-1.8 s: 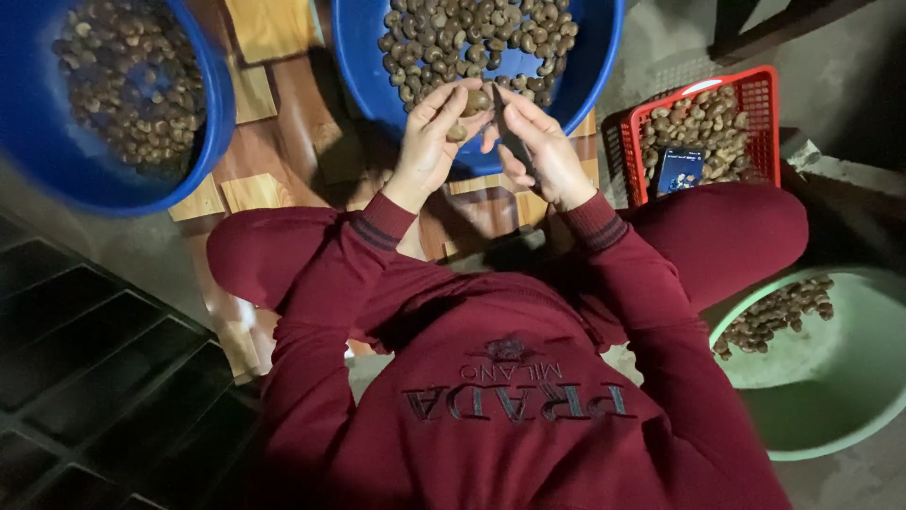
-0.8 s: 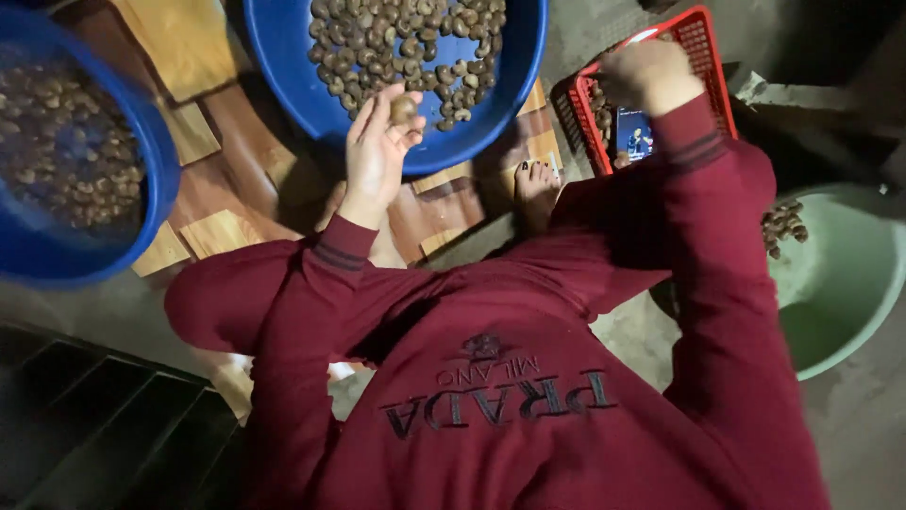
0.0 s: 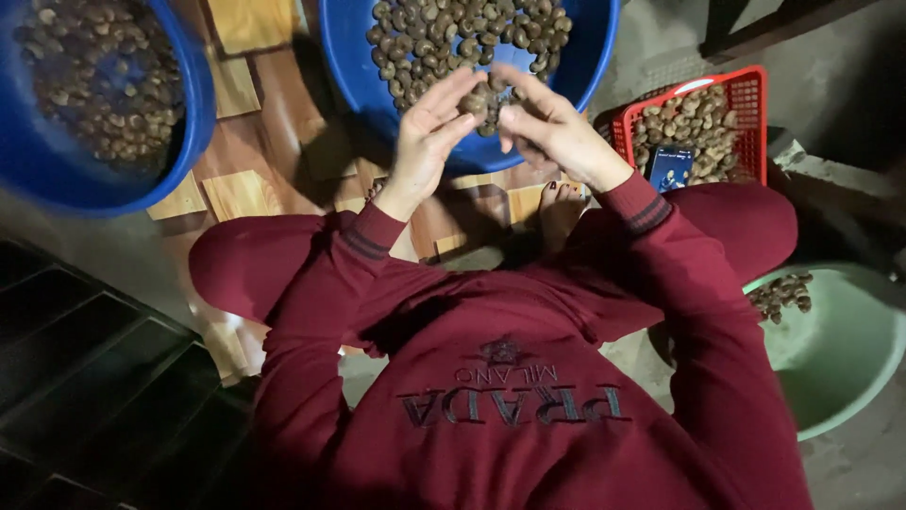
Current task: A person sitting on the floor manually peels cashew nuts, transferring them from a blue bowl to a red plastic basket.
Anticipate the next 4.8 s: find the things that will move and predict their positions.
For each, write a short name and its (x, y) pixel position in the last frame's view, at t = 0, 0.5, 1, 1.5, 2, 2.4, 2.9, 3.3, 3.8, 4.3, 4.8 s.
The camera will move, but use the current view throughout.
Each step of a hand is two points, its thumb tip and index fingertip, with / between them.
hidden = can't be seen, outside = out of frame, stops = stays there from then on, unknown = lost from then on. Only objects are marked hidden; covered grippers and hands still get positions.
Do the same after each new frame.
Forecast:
small dark knife: hidden (512, 110) (520, 124) (518, 140) (516, 141) (519, 135) (526, 121) (529, 116) (518, 98) hidden hidden
brown cashew nut: (474, 105) (477, 100) (477, 104) (469, 114) (469, 117) (468, 106) (475, 89) (478, 91) (495, 112) hidden hidden
left hand: (473, 123)/(470, 67) (471, 126)/(469, 61) (466, 125)/(485, 82) (455, 129)/(480, 90) (455, 125)/(478, 93) (454, 111)/(472, 84) (457, 99)/(469, 81) (460, 103)/(466, 93) (477, 116)/(480, 101) (418, 126)/(412, 123) (474, 124)/(482, 95)
right hand: (508, 111)/(495, 67) (517, 107)/(494, 79) (518, 114)/(494, 87) (509, 125)/(482, 99) (507, 128)/(479, 103) (508, 117)/(483, 92) (519, 97)/(491, 75) (522, 96)/(495, 82) (502, 113)/(503, 104) (714, 145)/(720, 123) (598, 95)/(576, 77)

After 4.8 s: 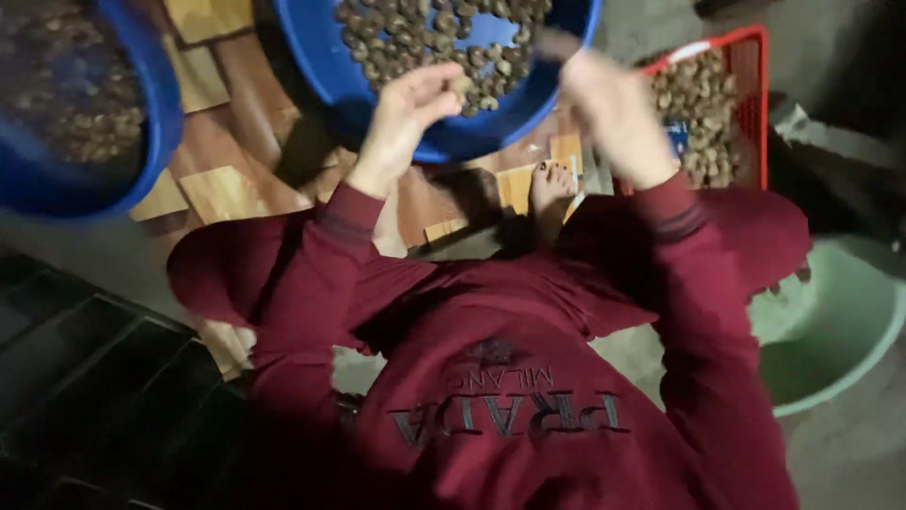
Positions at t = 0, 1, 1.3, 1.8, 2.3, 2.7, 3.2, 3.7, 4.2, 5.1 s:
brown cashew nut: (459, 88) (422, 97) (420, 99) (417, 97) (417, 89) stops
left hand: (448, 101)/(454, 67) (421, 114)/(419, 83) (424, 114)/(411, 73) (403, 96)/(411, 73) (415, 103)/(421, 67) stops
right hand: (576, 64)/(553, 41) (451, 104)/(429, 82) (453, 110)/(432, 83) (452, 113)/(431, 73) (463, 104)/(436, 77) (463, 100)/(436, 75) (457, 108)/(436, 71) (461, 103)/(439, 77) stops

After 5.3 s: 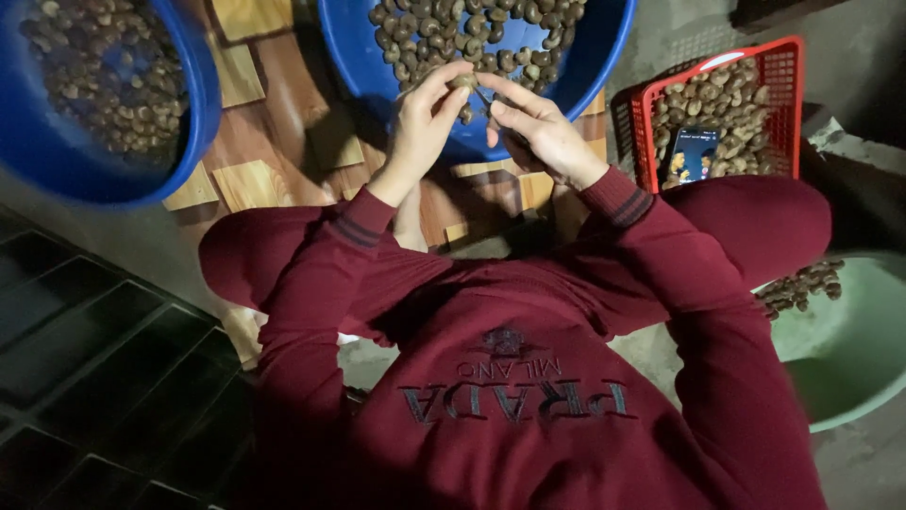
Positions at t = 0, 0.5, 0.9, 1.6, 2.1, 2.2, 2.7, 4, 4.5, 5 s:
right hand: (498, 106)/(480, 73) (504, 98)/(482, 73) (501, 99)/(480, 68) (510, 91)/(488, 64) (503, 95)/(484, 63) (496, 101)/(481, 66) (496, 102)/(482, 66) (505, 89)/(486, 58) stops

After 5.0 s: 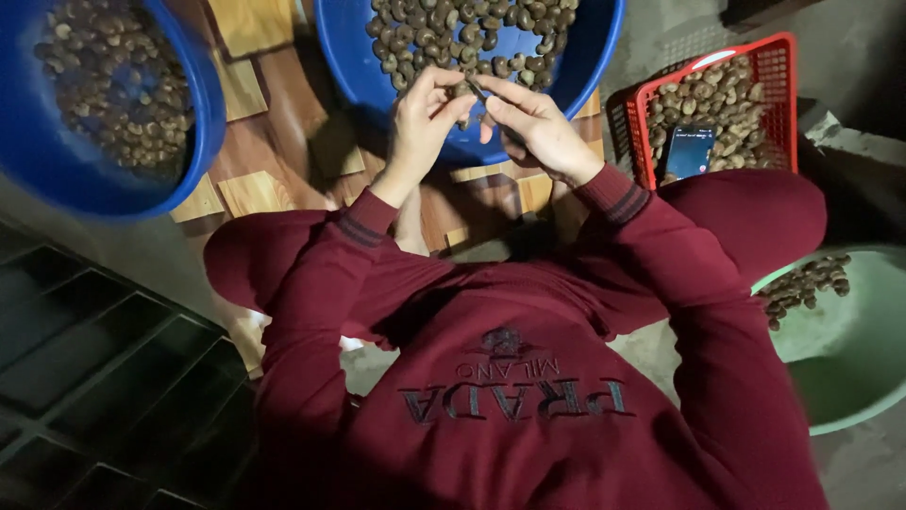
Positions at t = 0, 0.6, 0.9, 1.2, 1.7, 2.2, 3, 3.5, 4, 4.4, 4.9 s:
small dark knife: (500, 120) (504, 116) (516, 108) (536, 87) hidden hidden (529, 104) (537, 96) (520, 91) (526, 91) (535, 82)
brown cashew nut: (463, 88) (473, 75) (477, 74) (499, 74) hidden hidden hidden hidden hidden hidden hidden
left hand: (470, 104)/(461, 83) (464, 83)/(459, 78) (473, 83)/(464, 80) (494, 81)/(486, 79) (493, 133)/(490, 121) (485, 91)/(492, 74) (475, 76)/(479, 46) (481, 81)/(475, 51) (477, 71)/(480, 35) (480, 74)/(480, 48) (478, 71)/(473, 37)
right hand: (496, 102)/(476, 77) (502, 94)/(482, 62) (517, 83)/(493, 57) (533, 69)/(509, 52) (734, 100)/(736, 89) (581, 59)/(570, 62) (534, 84)/(510, 62) (538, 70)/(511, 48) (519, 80)/(507, 43) (524, 72)/(505, 43) (534, 64)/(514, 35)

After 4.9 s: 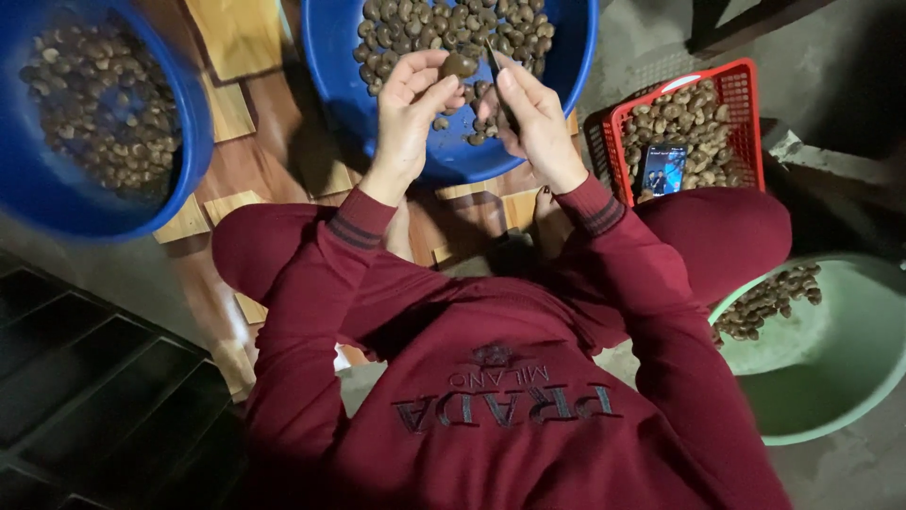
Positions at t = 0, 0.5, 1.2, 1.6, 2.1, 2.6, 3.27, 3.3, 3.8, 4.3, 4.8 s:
small dark knife: (505, 96) (495, 105) (498, 105) (496, 103) (495, 109) (491, 113) (495, 113) (492, 113) (488, 118) (500, 119) (490, 111)
brown cashew nut: (459, 65) (458, 70) (459, 67) (458, 68) (463, 75) (461, 79) (465, 84) (465, 83) (453, 75) (445, 63) (455, 77)
left hand: (451, 87)/(446, 55) (454, 90)/(450, 61) (453, 90)/(448, 60) (454, 89)/(452, 54) (453, 100)/(465, 55) (452, 91)/(467, 69) (455, 94)/(460, 70) (454, 92)/(460, 65) (451, 86)/(455, 59) (445, 79)/(443, 46) (453, 85)/(450, 68)
right hand: (504, 79)/(485, 53) (494, 86)/(476, 57) (500, 86)/(478, 59) (496, 87)/(477, 56) (476, 106)/(475, 48) (488, 95)/(474, 58) (496, 89)/(473, 67) (492, 92)/(474, 61) (483, 99)/(470, 65) (495, 89)/(478, 59) (480, 100)/(471, 58)

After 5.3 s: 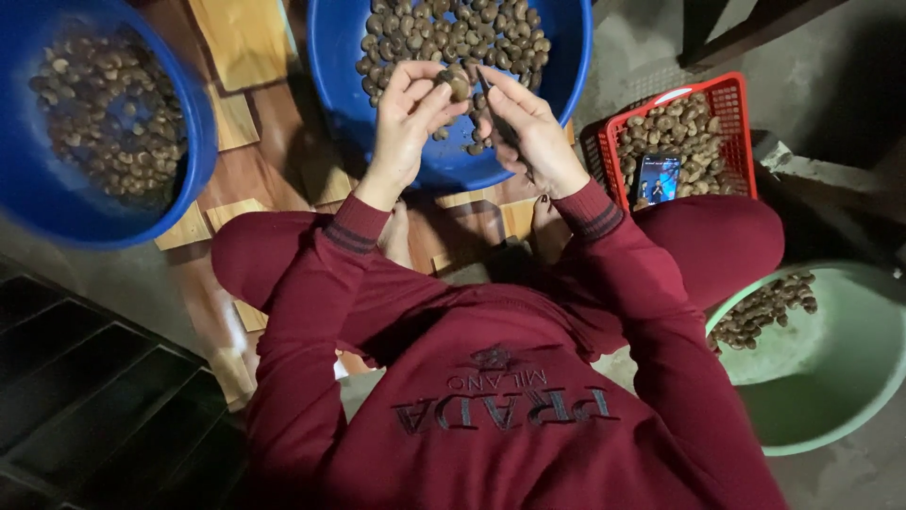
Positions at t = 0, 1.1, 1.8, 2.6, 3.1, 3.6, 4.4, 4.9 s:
small dark knife: (498, 116) (492, 108) (495, 109) (490, 117) (490, 116) (491, 107) (487, 116) (482, 106)
left hand: (445, 93)/(439, 68) (445, 93)/(449, 63) (447, 96)/(447, 72) (457, 93)/(453, 73) (457, 95)/(445, 53) (451, 102)/(441, 52) (452, 91)/(452, 63) (457, 92)/(454, 56)

